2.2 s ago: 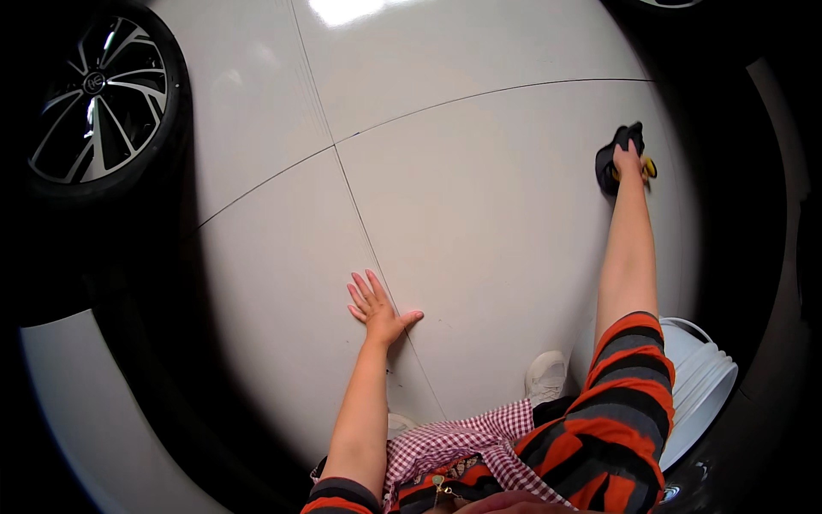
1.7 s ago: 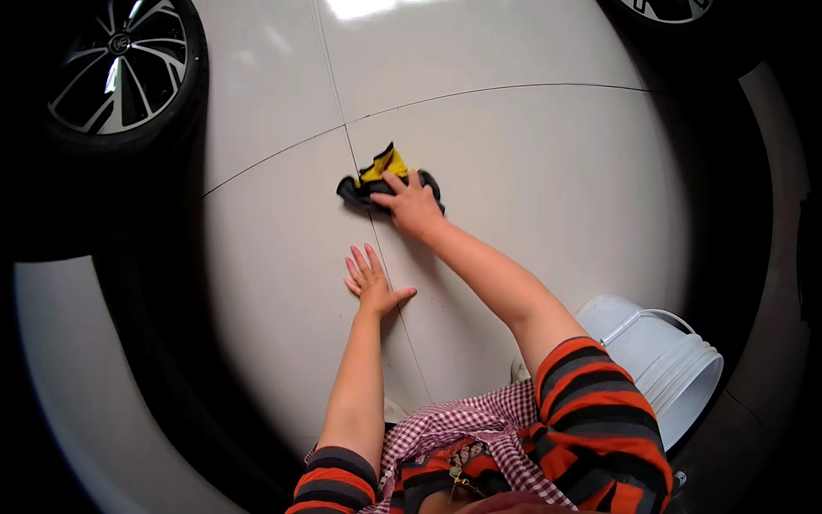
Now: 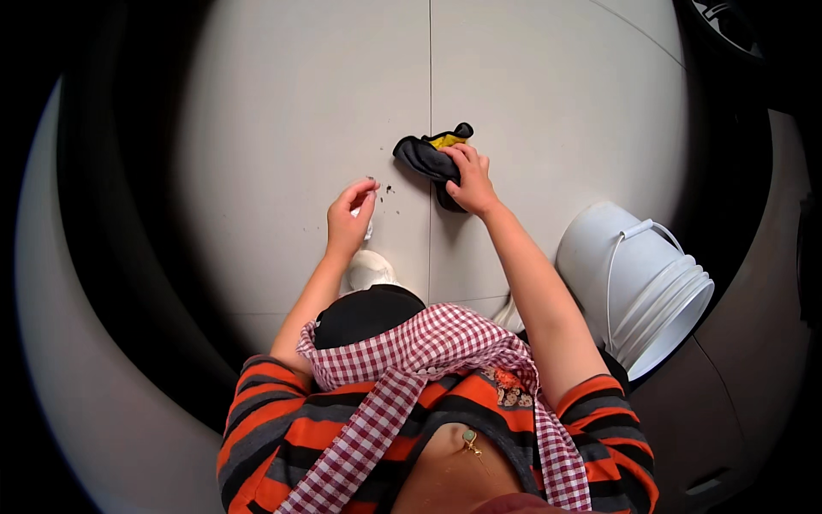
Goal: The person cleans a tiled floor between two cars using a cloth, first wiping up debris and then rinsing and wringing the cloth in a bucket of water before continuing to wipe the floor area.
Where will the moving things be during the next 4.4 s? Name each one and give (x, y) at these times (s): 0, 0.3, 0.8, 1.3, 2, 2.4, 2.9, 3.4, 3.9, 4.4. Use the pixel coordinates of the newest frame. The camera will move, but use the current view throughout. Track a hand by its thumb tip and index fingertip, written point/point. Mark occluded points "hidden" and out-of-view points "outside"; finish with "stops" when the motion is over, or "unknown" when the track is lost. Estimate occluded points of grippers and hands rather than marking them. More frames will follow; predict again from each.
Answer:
black and yellow cloth: (435, 158) (445, 152) (568, 102) (554, 88) (332, 319) (361, 284) (574, 132) (356, 311) (492, 207) (562, 90)
crumpled white tissue: (365, 226) (365, 226) (365, 226) (365, 226) (330, 356) (346, 391) stops
left hand: (368, 197)/(370, 185) (353, 223)/(353, 208) (368, 314)/(361, 299) (408, 373)/(409, 364) (410, 375)/(409, 357) (416, 375)/(415, 354) (410, 368)/(406, 351) (407, 368)/(404, 349) (391, 329)/(368, 303) (376, 309)/(336, 267)
right hand: (453, 183)/(444, 151) (462, 155)/(450, 123) (552, 104)/(565, 83) (540, 89)/(553, 60) (344, 328)/(330, 331) (390, 275)/(342, 266) (571, 133)/(585, 111) (371, 320)/(352, 322) (508, 211)/(513, 171) (553, 74)/(581, 63)

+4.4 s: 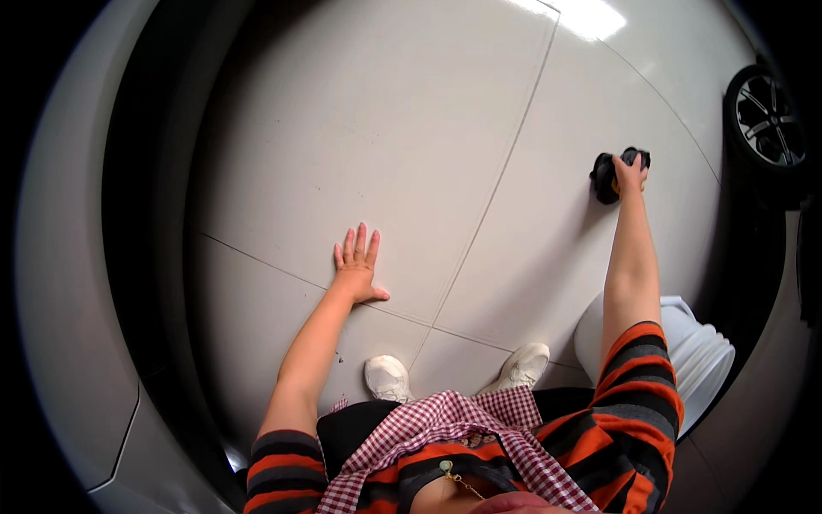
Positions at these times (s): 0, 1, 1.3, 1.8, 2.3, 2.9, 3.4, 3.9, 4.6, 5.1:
black and yellow cloth: (618, 173) (416, 186) (396, 184) (260, 320) (388, 205) (327, 226) (282, 129) (271, 256) (242, 144) (252, 330)
left hand: (385, 299)/(373, 232) (407, 245)/(380, 204) (447, 205)/(438, 170) (265, 305)/(244, 307) (412, 226)/(409, 197) (350, 251)/(336, 220) (301, 131)/(286, 110) (288, 248)/(253, 241) (249, 119)/(234, 123) (239, 322)/(242, 328)
right hand: (613, 154)/(638, 154) (415, 176)/(416, 147) (495, 202)/(505, 180) (476, 212)/(484, 186) (482, 210)/(488, 186) (486, 209)/(492, 183) (484, 219)/(490, 192) (488, 215)/(493, 189) (489, 221)/(494, 195) (489, 213)/(493, 188)

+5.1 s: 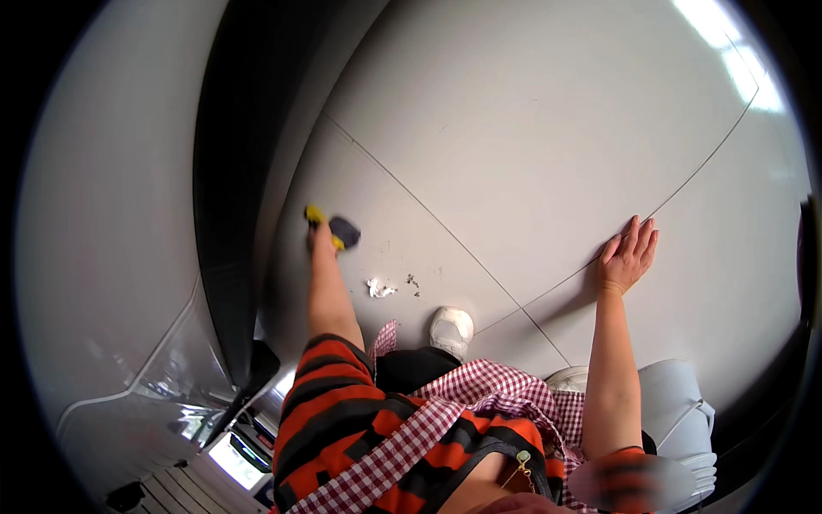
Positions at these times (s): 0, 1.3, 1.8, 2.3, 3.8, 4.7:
black and yellow cloth: (331, 227) (444, 133) (307, 235) (385, 142) (349, 303) (390, 302)
crumpled white tissue: (380, 288) (380, 288) (380, 288) (380, 288) (346, 327) (360, 353)
left hand: (321, 215)/(321, 221) (466, 166)/(458, 130) (307, 222)/(291, 220) (394, 127)/(385, 119) (356, 294)/(339, 293) (407, 303)/(384, 295)
right hand: (622, 236)/(637, 216) (625, 227)/(640, 209) (627, 232)/(640, 212) (630, 234)/(646, 216) (636, 213)/(654, 192) (633, 212)/(651, 191)

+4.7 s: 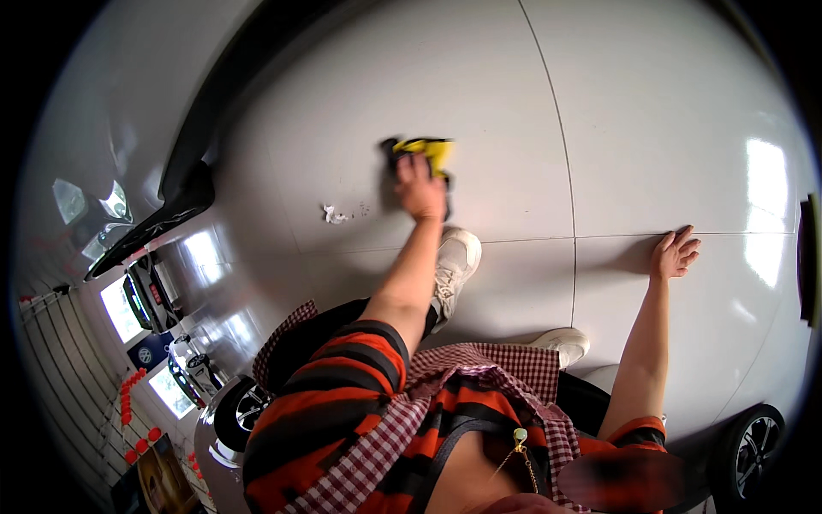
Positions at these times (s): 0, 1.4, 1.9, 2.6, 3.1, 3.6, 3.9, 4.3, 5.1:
black and yellow cloth: (419, 166) (428, 113) (372, 141) (499, 25) (346, 162) (673, 378) (624, 485) (619, 424) (620, 455)
left hand: (437, 177)/(418, 155) (420, 143)/(432, 106) (384, 140)/(367, 126) (509, 34)/(513, 13) (353, 148)/(341, 147) (679, 384)/(704, 357) (630, 486)/(645, 477) (622, 474)/(628, 470) (621, 482)/(622, 475)
right hand: (670, 232)/(690, 228) (668, 224)/(676, 214) (652, 328)/(664, 297) (658, 421)/(678, 399) (620, 419)/(636, 400) outside/(629, 509) (614, 490)/(637, 491) (609, 381)/(620, 371) (614, 434)/(619, 432)

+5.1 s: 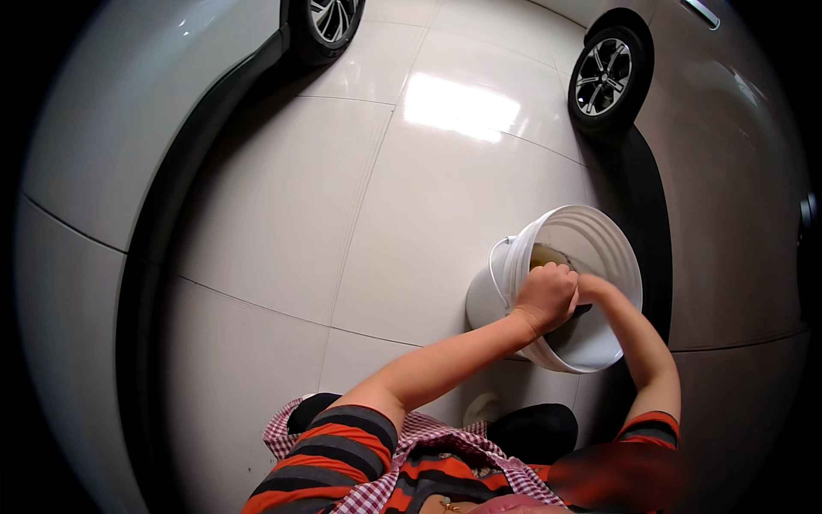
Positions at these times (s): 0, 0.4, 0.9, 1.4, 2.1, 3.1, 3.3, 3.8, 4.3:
black and yellow cloth: (569, 293) (560, 298) (629, 278) (556, 307) (551, 321) (545, 271) (521, 261) (544, 274) (549, 282)
left hand: (575, 288)/(567, 289) (567, 293)/(560, 290) (571, 297)/(571, 283) (562, 299)/(556, 289) (555, 291)/(552, 244) (524, 261)/(522, 253) (521, 229)/(522, 224) (571, 269)/(576, 262) (585, 272)/(589, 263)
right hand: (560, 302)/(564, 296) (543, 331)/(535, 320) (674, 273)/(673, 256) (539, 308)/(529, 294) (554, 301)/(545, 278) (575, 241)/(554, 234) (530, 267)/(526, 238) (516, 287)/(529, 266) (512, 296)/(509, 283)

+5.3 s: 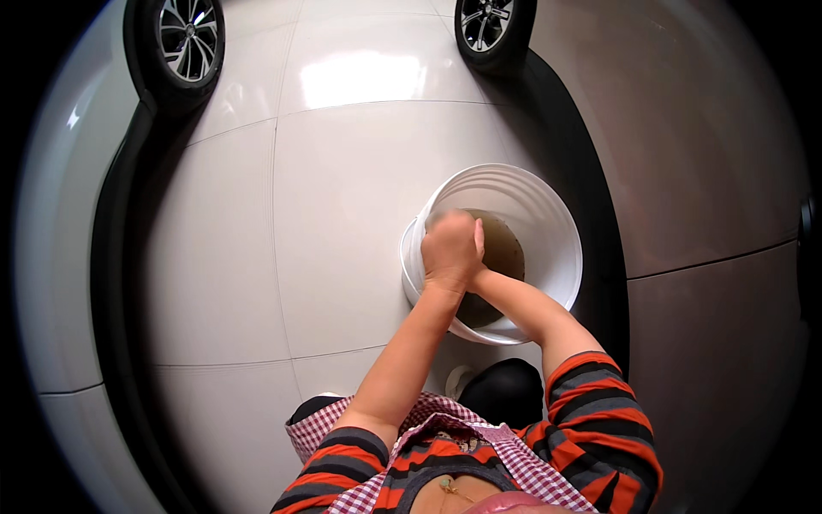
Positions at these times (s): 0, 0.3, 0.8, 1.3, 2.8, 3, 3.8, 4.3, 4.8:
black and yellow cloth: (469, 258) (469, 264) (481, 228) (474, 221) (446, 262) (454, 256) (498, 215) (469, 242) (466, 252)
left hand: (479, 224)/(465, 234) (456, 221)/(450, 229) (446, 207)/(444, 206) (464, 254)/(449, 196) (443, 219)/(440, 203) (463, 213)/(462, 200) (515, 266)/(472, 173) (490, 266)/(490, 250) (488, 259)/(481, 229)
right hand: (445, 269)/(444, 264) (491, 259)/(482, 256) (520, 207)/(512, 201) (504, 210)/(497, 204) (468, 244)/(441, 222) (471, 254)/(454, 234) (503, 219)/(502, 195) (507, 249)/(470, 245) (500, 260)/(487, 225)

